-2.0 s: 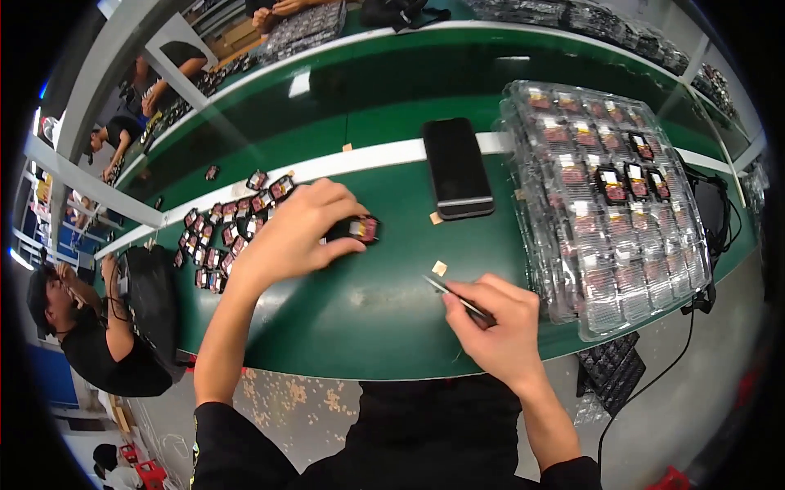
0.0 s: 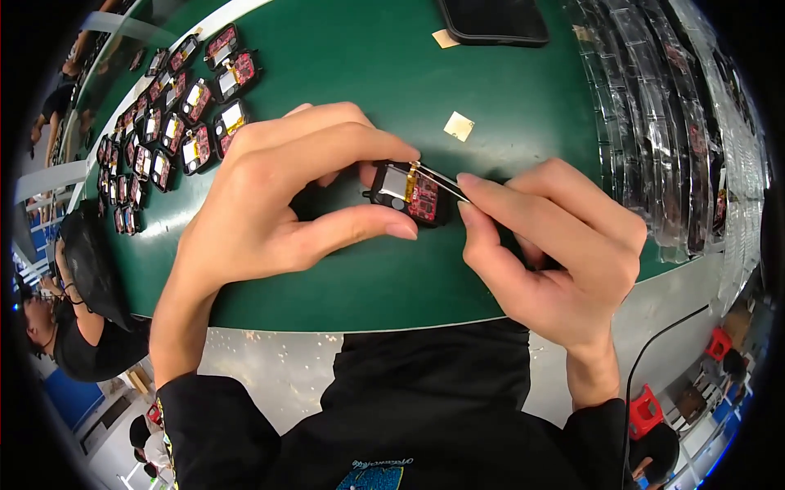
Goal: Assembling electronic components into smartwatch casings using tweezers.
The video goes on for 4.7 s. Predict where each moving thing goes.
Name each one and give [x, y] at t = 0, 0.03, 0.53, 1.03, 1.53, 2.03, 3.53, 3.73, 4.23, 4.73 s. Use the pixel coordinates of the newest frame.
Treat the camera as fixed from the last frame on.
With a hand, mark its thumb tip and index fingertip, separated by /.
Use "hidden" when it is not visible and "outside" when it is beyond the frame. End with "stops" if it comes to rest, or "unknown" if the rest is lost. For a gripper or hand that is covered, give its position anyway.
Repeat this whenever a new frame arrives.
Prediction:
metal tweezers: [464, 196] [462, 196] [494, 215] [493, 218] [490, 227] [505, 202] [487, 192] [513, 181] [521, 168] [499, 208]
black smartwatch casing with red circuit board: [408, 192] [409, 192] [399, 201] [398, 208] [397, 210] [394, 199] hidden hidden hidden hidden
black smartwatch casing with red circuit board: [70, 91] [70, 91] [70, 91] [70, 91] [70, 91] [70, 91] outside hidden [373, 161] [405, 195]
left hand: [397, 247]/[400, 154] [397, 247]/[400, 154] [388, 270]/[396, 159] [389, 266]/[397, 171] [387, 263]/[397, 176] [386, 237]/[406, 161] [208, 17]/[198, 7] [247, 10]/outside [376, 216]/[370, 95] [384, 239]/[398, 153]
right hand: [482, 207]/[470, 179] [482, 206]/[469, 179] [491, 215]/[478, 189] [485, 215]/[471, 193] [488, 219]/[470, 203] [486, 193]/[488, 170] [472, 189]/[468, 163] [501, 174]/[502, 152] [508, 162]/[510, 147] [494, 211]/[490, 191]

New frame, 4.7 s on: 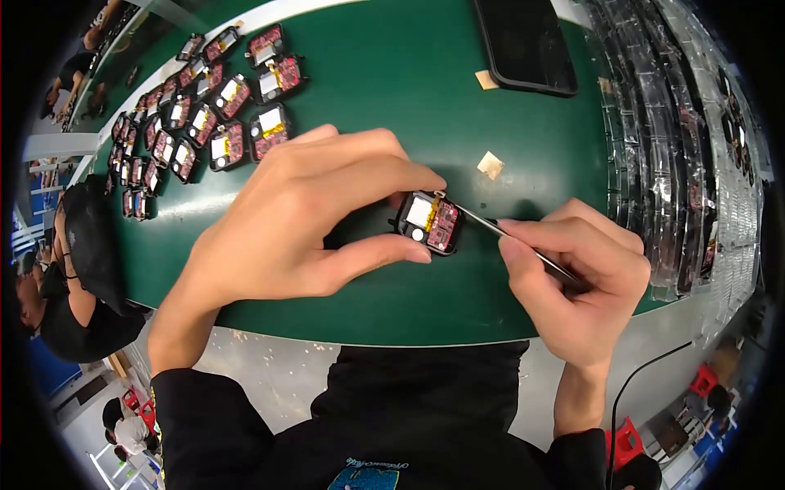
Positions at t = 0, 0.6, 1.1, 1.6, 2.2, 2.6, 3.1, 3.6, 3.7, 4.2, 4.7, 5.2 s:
metal tweezers: [515, 243] [507, 238] [488, 228] [505, 246] [502, 247] [500, 253] [513, 240] [505, 228] [503, 225] [516, 222] [507, 228] [521, 228]
black smartwatch casing with red circuit board: [429, 222] [428, 222] [430, 215] [420, 227] [419, 227] [417, 232] [419, 223] [528, 111] [696, 93] [710, 74] stops
black smartwatch casing with red circuit board: [166, 27] [166, 27] [166, 27] [166, 27] [166, 27] [166, 27] [166, 27] [166, 27] [166, 27] [166, 27] [187, 26] [218, 16]
left hand: [405, 261]/[429, 182] [404, 271]/[427, 182] [409, 262]/[417, 180] [400, 285]/[414, 187] [403, 286]/[419, 190] [396, 282]/[414, 199] [391, 261]/[425, 189] [512, 182]/[555, 69] [667, 133]/[692, 65] unknown
right hand: [509, 244]/[509, 226] [498, 236]/[492, 217] [499, 237]/[493, 212] [499, 244]/[490, 223] [495, 245]/[486, 224] [494, 246]/[483, 227] [502, 237]/[505, 218] [496, 224]/[500, 204] [493, 222]/[496, 199] [506, 218]/[505, 195] [493, 222]/[497, 197] [504, 220]/[509, 201]

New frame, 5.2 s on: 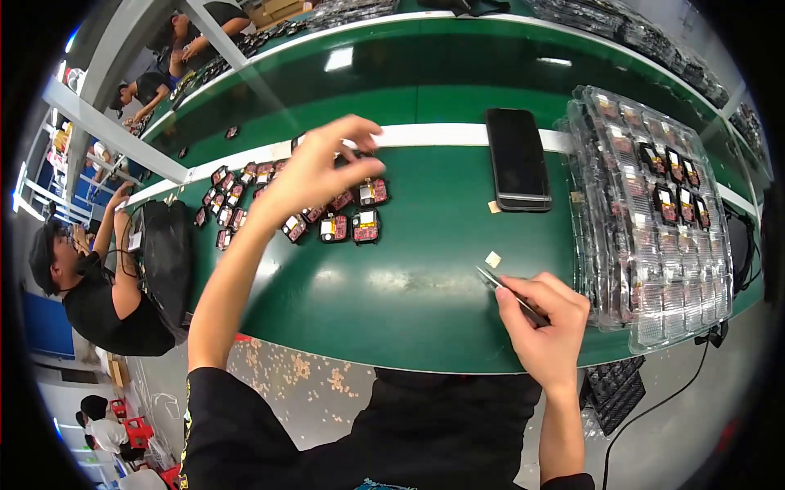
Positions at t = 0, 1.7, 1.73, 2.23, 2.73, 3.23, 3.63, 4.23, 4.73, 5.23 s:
metal tweezers: [513, 296] [513, 306] [511, 308] [501, 312] [498, 311] [488, 303] [500, 313] [498, 317] [511, 307] [503, 299]
black smartwatch casing with red circuit board: [356, 149] [444, 284] [447, 288] [452, 301] [450, 296] [450, 297] [447, 300] [445, 306] [450, 301] [432, 288]
left hand: [378, 169]/[381, 140] [430, 310]/[452, 264] [432, 311]/[454, 265] [438, 331]/[457, 275] [440, 332]/[449, 275] [439, 328]/[446, 272] [431, 343]/[446, 278] [432, 341]/[449, 286] [435, 332]/[454, 278] [433, 303]/[440, 262]
right hand: [502, 292]/[505, 280] [510, 305]/[511, 288] [510, 306]/[510, 288] [497, 314]/[494, 300] [501, 313]/[498, 293] [494, 308]/[489, 293] [498, 313]/[493, 297] [495, 316]/[488, 301] [507, 305]/[503, 290] [495, 299]/[497, 283]

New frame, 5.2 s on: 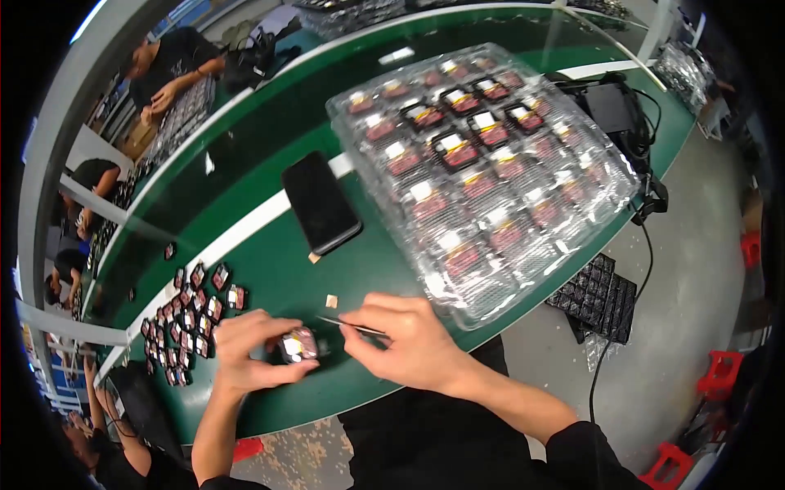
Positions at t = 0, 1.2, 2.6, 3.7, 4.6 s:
metal tweezers: [356, 327] [360, 320] [378, 304] [369, 328] [353, 325]
black smartwatch casing with red circuit board: [297, 347] [436, 73] stops
black smartwatch casing with red circuit board: [169, 250] hidden [304, 323] [319, 335] [319, 333]
left hand: [311, 356]/[294, 323] [265, 129]/[262, 115] [321, 345]/[315, 298] [324, 360]/[317, 316] [326, 359]/[315, 316]
right hand: [349, 330]/[341, 317] [354, 321]/[348, 311] [370, 304]/[367, 293] [368, 330]/[357, 321] [367, 328]/[348, 317]

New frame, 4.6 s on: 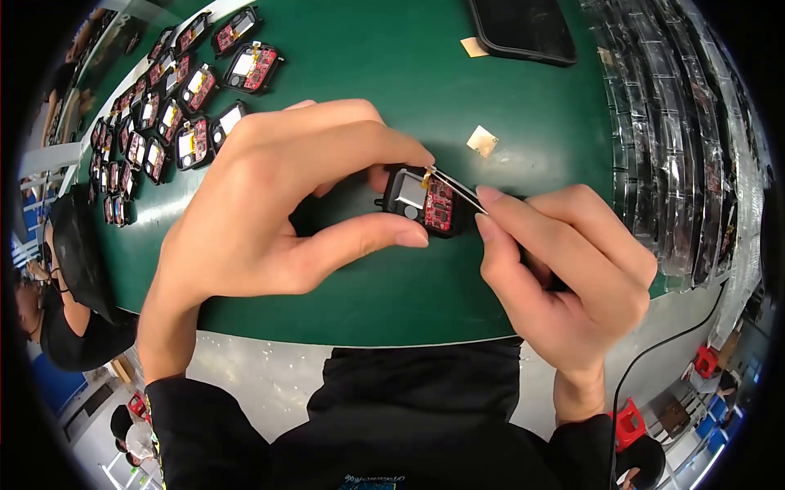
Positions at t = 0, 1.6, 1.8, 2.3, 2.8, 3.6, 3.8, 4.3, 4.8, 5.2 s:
metal tweezers: [485, 209] [504, 238] [497, 239] [527, 234] [492, 200] [495, 197] [523, 208] [505, 209] [540, 183] [542, 200]
black smartwatch casing with red circuit board: [423, 201] [405, 220] [403, 218] [410, 210] [385, 169] hidden hidden hidden hidden hidden
black smartwatch casing with red circuit board: hidden hidden hidden hidden hidden hidden hidden outside [264, 95] [382, 173]
left hand: [395, 248]/[411, 159] [389, 271]/[412, 182] [388, 269]/[409, 183] [387, 255]/[418, 177] [395, 230]/[403, 116] unknown
right hand: [497, 222]/[492, 195] [500, 236]/[486, 212] [495, 239]/[480, 215] [513, 225]/[521, 200] [477, 205]/[476, 173] [484, 201]/[482, 179] [508, 207]/[511, 183] [493, 208]/[498, 184] [535, 186]/[538, 168] [526, 198]/[533, 170]

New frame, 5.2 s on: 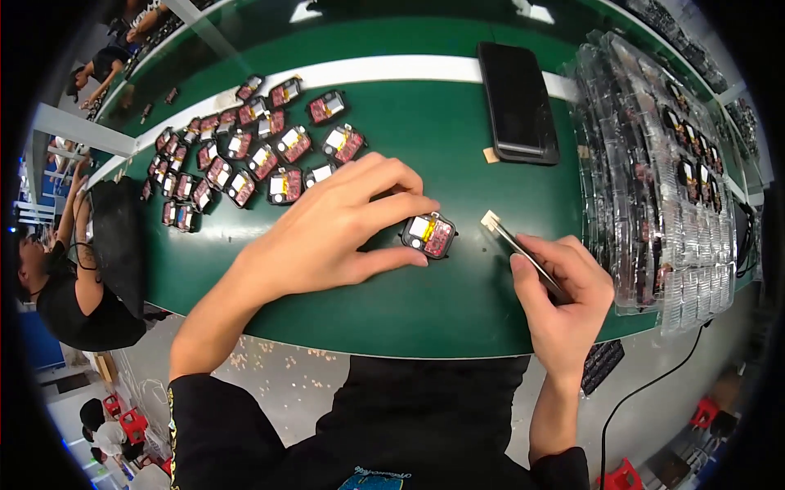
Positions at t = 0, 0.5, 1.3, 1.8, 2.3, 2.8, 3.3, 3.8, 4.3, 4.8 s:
metal tweezers: [527, 260] [502, 271] [488, 267] [494, 274] stops
black smartwatch casing with red circuit board: [429, 235] [435, 265] [432, 259] [428, 265] [427, 267] [428, 268] [425, 264] [423, 261] [424, 262] [438, 263]
left hand: [408, 263]/[434, 202] [414, 299]/[438, 237] [418, 295]/[428, 230] [407, 300]/[423, 233] [405, 301]/[423, 236] [407, 301]/[426, 236] [406, 298]/[425, 235] [411, 301]/[428, 236] [409, 300]/[427, 236] [425, 294]/[438, 231]
right hand: [517, 258]/[522, 239] [501, 275]/[496, 263] [493, 274]/[486, 252] [493, 278]/[484, 257] [489, 280]/[481, 260] [491, 282]/[483, 261] [492, 280]/[483, 261] [489, 278]/[479, 260] [492, 282]/[485, 263] [492, 278]/[488, 259]

